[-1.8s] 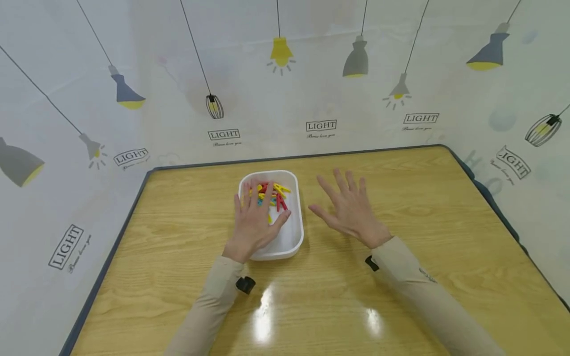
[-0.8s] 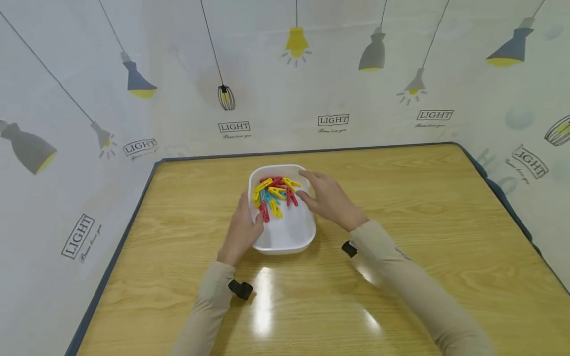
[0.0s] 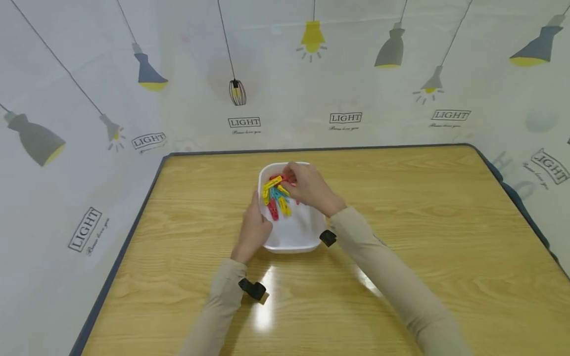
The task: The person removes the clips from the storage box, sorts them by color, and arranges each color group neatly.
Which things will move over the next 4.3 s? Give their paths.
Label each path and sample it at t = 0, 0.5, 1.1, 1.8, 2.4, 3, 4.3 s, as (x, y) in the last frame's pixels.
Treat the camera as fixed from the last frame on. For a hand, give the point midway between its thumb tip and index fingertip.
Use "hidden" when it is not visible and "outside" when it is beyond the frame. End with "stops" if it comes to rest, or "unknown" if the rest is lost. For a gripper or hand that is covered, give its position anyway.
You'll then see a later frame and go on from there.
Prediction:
yellow clothespin: (265, 195) (265, 195) (265, 195) (266, 190) (267, 187) (274, 173) (325, 164)
right hand: (283, 180) (273, 179) (267, 194) (269, 185) (274, 183) (284, 169) (334, 163)

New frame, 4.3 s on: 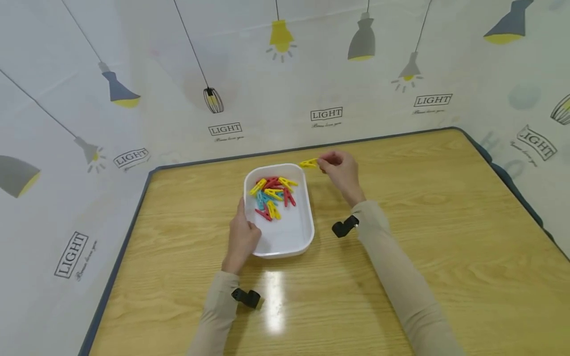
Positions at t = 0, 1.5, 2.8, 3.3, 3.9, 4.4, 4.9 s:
yellow clothespin: (308, 163) (323, 180) stops
right hand: (318, 161) (328, 183) (279, 165) (262, 174) (253, 188) (253, 192) (254, 187)

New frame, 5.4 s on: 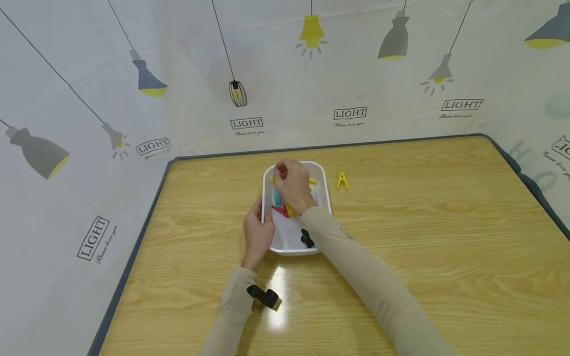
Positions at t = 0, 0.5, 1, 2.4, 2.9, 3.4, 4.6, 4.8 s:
yellow clothespin: (273, 178) (272, 170) (280, 155) (363, 173) (364, 176) (364, 179) hidden hidden
right hand: (277, 170) (282, 165) (292, 155) (368, 178) (369, 180) (367, 183) (343, 162) (332, 157)

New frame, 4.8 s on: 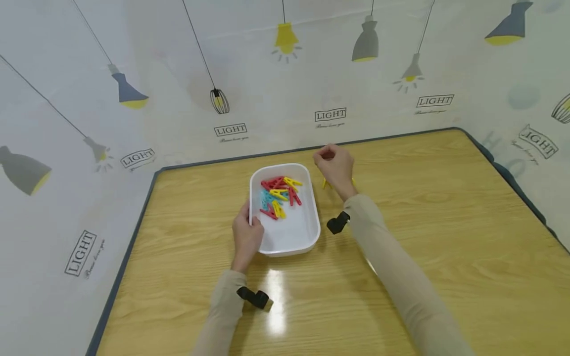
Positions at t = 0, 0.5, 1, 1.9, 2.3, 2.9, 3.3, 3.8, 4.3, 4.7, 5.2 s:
red clothespin: (270, 184) (270, 184) (270, 184) (266, 184) (266, 185) (265, 169) (268, 159) (294, 161) (324, 174) (332, 187) (336, 196)
right hand: (315, 157) (284, 155) (266, 168) (266, 183) (266, 173) (268, 158) (279, 154) (305, 162) (332, 175) (341, 187) (344, 198)

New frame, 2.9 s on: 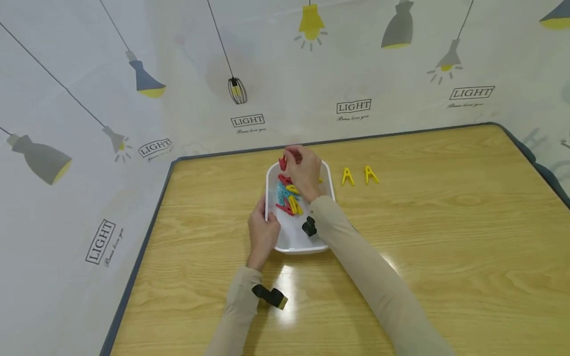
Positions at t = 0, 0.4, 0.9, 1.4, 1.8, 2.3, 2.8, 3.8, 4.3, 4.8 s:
red clothespin: (283, 163) (287, 153) (314, 156) (344, 171) (352, 184) (356, 194) (352, 197) stops
right hand: (286, 152) (298, 148) (325, 157) (353, 172) (362, 185) (364, 196) (358, 201) (332, 176) (314, 163) (295, 168)

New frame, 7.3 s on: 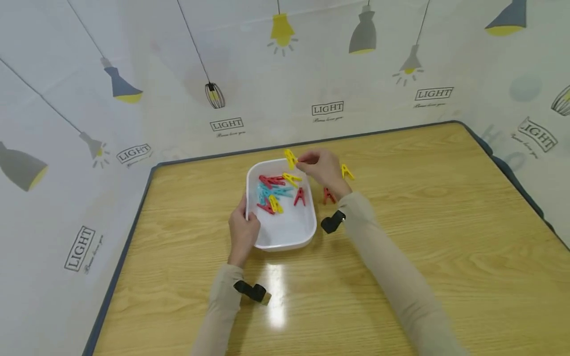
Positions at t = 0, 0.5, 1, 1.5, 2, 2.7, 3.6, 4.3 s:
yellow clothespin: (291, 159) (315, 156) (340, 160) (357, 164) (363, 166) stops
right hand: (297, 164) (321, 162) (344, 165) (359, 170) (365, 171) (365, 165) (320, 159) (282, 161)

